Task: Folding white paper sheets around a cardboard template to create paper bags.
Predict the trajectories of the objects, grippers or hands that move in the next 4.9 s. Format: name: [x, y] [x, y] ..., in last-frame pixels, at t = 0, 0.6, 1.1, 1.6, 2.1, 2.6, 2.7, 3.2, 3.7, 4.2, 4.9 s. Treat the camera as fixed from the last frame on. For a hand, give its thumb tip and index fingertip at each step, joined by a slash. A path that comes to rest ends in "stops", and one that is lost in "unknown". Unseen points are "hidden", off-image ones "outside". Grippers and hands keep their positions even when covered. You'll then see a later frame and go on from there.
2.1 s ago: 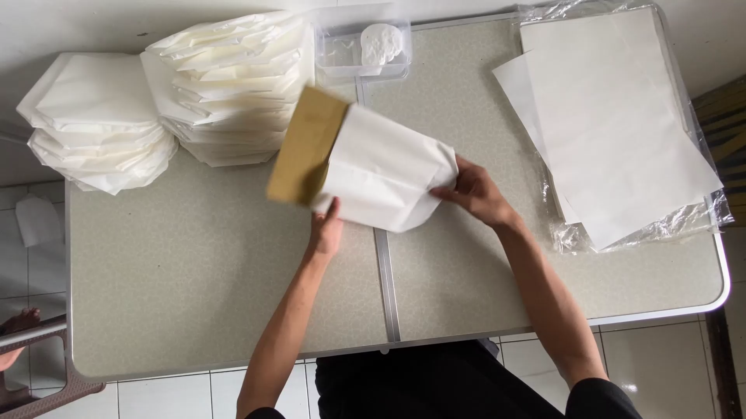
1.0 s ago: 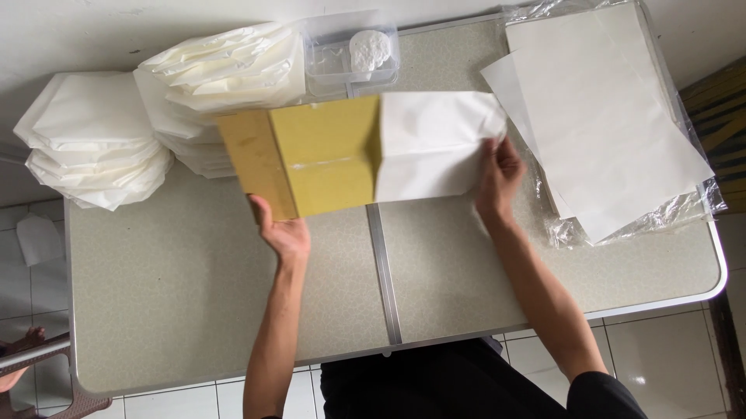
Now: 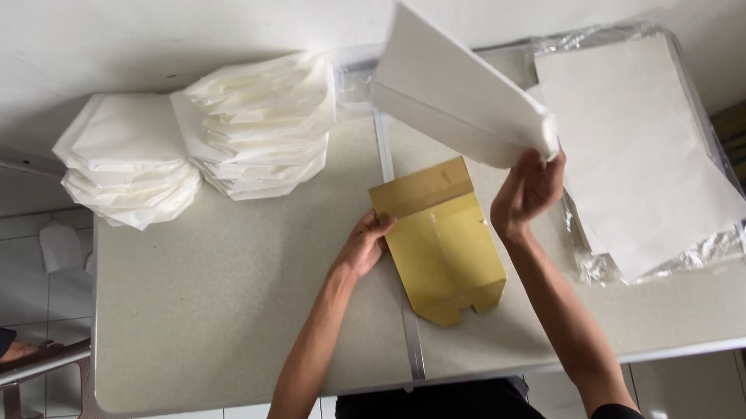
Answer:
yellow-brown cardboard template: [441, 242] [435, 253] [423, 255] [420, 247] [406, 257] [383, 257] [372, 256] [412, 173] [430, 195] [411, 201] [406, 193]
folded white paper bag: [460, 93] [250, 87] hidden hidden hidden hidden hidden hidden hidden hidden hidden
white paper sheet: [635, 165] [635, 165] [635, 165] [637, 175] [639, 177] [590, 198] [546, 200] [476, 212] [430, 225] stops
left hand: [396, 220]/[397, 203] [394, 222]/[398, 202] [375, 198]/[395, 198] [375, 196]/[392, 195] [377, 198]/[392, 196] [351, 199]/[378, 196] [335, 182]/[370, 191] [350, 133]/[350, 138] [378, 199]/[331, 177] [395, 216]/[370, 182] [386, 212]/[367, 188]
right hand: [537, 162]/[540, 139] [223, 90]/[189, 79] [395, 129]/[377, 116] [529, 157]/[547, 132] [545, 148]/[549, 131] [506, 173]/[508, 175] [458, 209]/[467, 216] [427, 241]/[422, 240] [461, 195]/[473, 164] [444, 202]/[457, 178] [444, 210]/[450, 177]

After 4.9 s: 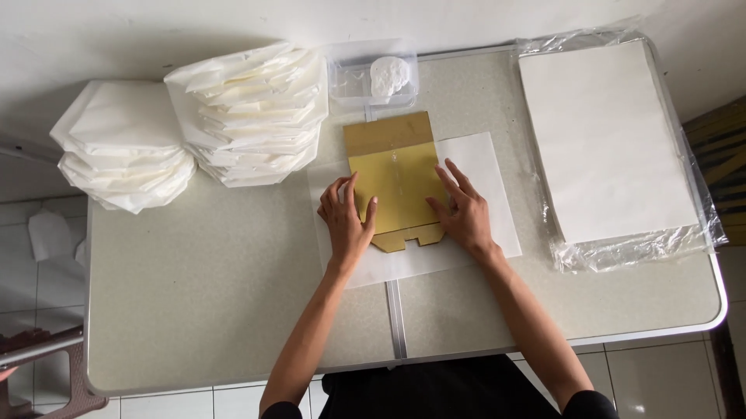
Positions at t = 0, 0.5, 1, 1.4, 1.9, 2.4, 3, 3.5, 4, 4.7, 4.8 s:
left hand: [376, 199]/[358, 175] [399, 208]/[372, 167] [422, 243]/[405, 192] [406, 225]/[386, 180] [402, 221]/[391, 184] [403, 223]/[391, 186] [403, 227]/[392, 189] [410, 230]/[382, 181] [386, 205]/[358, 168] [390, 208]/[350, 175] [393, 211]/[351, 177]
right hand: [432, 198]/[438, 167] [434, 199]/[434, 181] [437, 199]/[433, 182] [433, 201]/[436, 177] [441, 194]/[441, 170] [455, 186]/[453, 169] [466, 186]/[491, 169] [458, 194]/[467, 143] [419, 198]/[416, 168] [409, 206]/[415, 173] [404, 209]/[407, 174]

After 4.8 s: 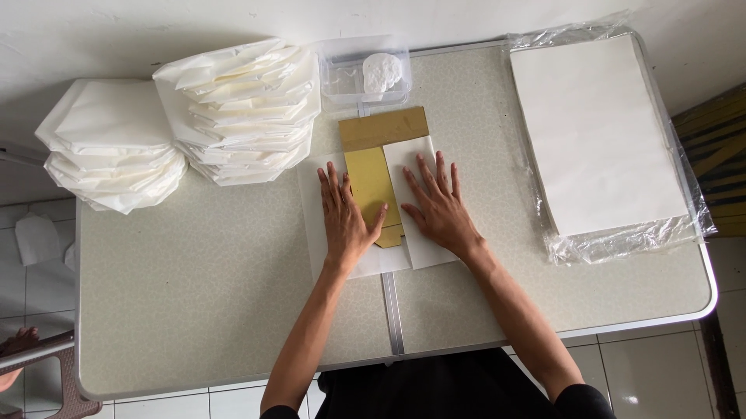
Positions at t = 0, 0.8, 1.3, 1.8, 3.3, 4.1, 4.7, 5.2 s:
left hand: [388, 207]/[345, 173] [386, 205]/[342, 171] [394, 204]/[344, 168] [402, 219]/[382, 174] [411, 161]/[426, 145] [426, 168]/[425, 148] [439, 199]/[421, 167] [437, 229]/[418, 189]
right hand: [399, 204]/[401, 169] [398, 198]/[398, 162] [396, 198]/[396, 162] [396, 209]/[393, 168] [410, 193]/[419, 163] [445, 239]/[453, 165] [449, 221]/[446, 172] [435, 215]/[435, 177]

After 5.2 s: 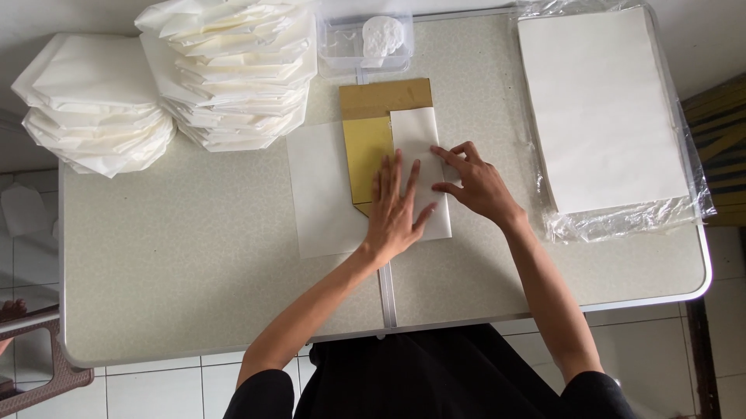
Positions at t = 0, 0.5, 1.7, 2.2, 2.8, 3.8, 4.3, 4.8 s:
left hand: [435, 203]/[418, 161] [383, 160]/[373, 127] [414, 133]/[425, 119] [410, 135]/[430, 126] [405, 134]/[424, 126] [412, 137]/[424, 131] [442, 172]/[427, 132] [453, 229]/[434, 177]
right hand: [433, 190]/[435, 150] [395, 158]/[401, 125] [386, 174]/[413, 125] [434, 209]/[439, 172] [434, 179]/[482, 117] [432, 215]/[448, 130] [442, 256]/[441, 167] [431, 169]/[421, 144]

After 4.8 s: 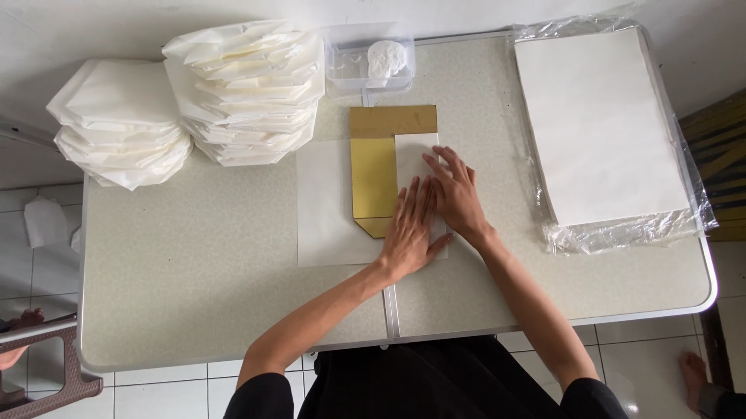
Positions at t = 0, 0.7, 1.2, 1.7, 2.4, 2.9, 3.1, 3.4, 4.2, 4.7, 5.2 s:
left hand: [455, 239]/[436, 189] [407, 204]/[404, 170] [403, 199]/[400, 169] stops
right hand: [434, 181]/[423, 158] [421, 129]/[417, 118] [381, 106]/[402, 63] [390, 99]/[402, 66] [406, 143]/[399, 136] [408, 143]/[397, 142] [412, 143]/[396, 136] [416, 145]/[391, 131] [418, 141]/[399, 148] [418, 141]/[397, 150] [422, 142]/[398, 155]

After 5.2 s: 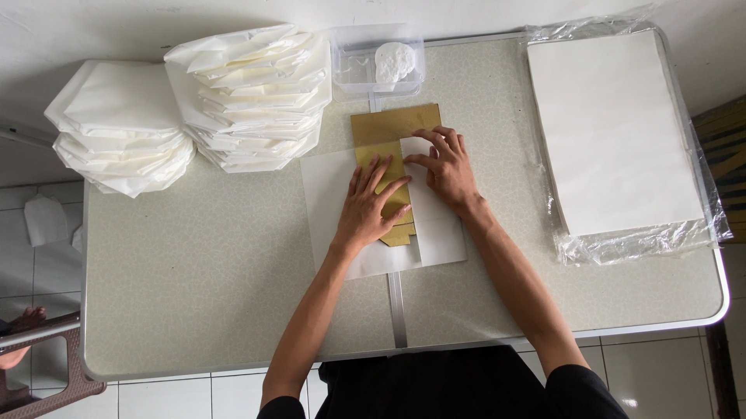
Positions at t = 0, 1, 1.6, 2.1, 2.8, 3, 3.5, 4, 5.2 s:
left hand: [410, 207]/[411, 180] [410, 206]/[411, 179] [410, 206]/[411, 178] [410, 205]/[410, 177] [409, 203]/[409, 175] [409, 205]/[411, 176] [410, 205]/[411, 179] [410, 207]/[402, 182] [411, 208]/[397, 172]
right hand: [432, 148]/[407, 161] [437, 150]/[404, 142] [438, 148]/[404, 141] [420, 113]/[415, 82] [404, 92]/[392, 72] [407, 101]/[397, 88] [427, 173]/[416, 157] [427, 174]/[409, 168] [425, 174]/[416, 148]

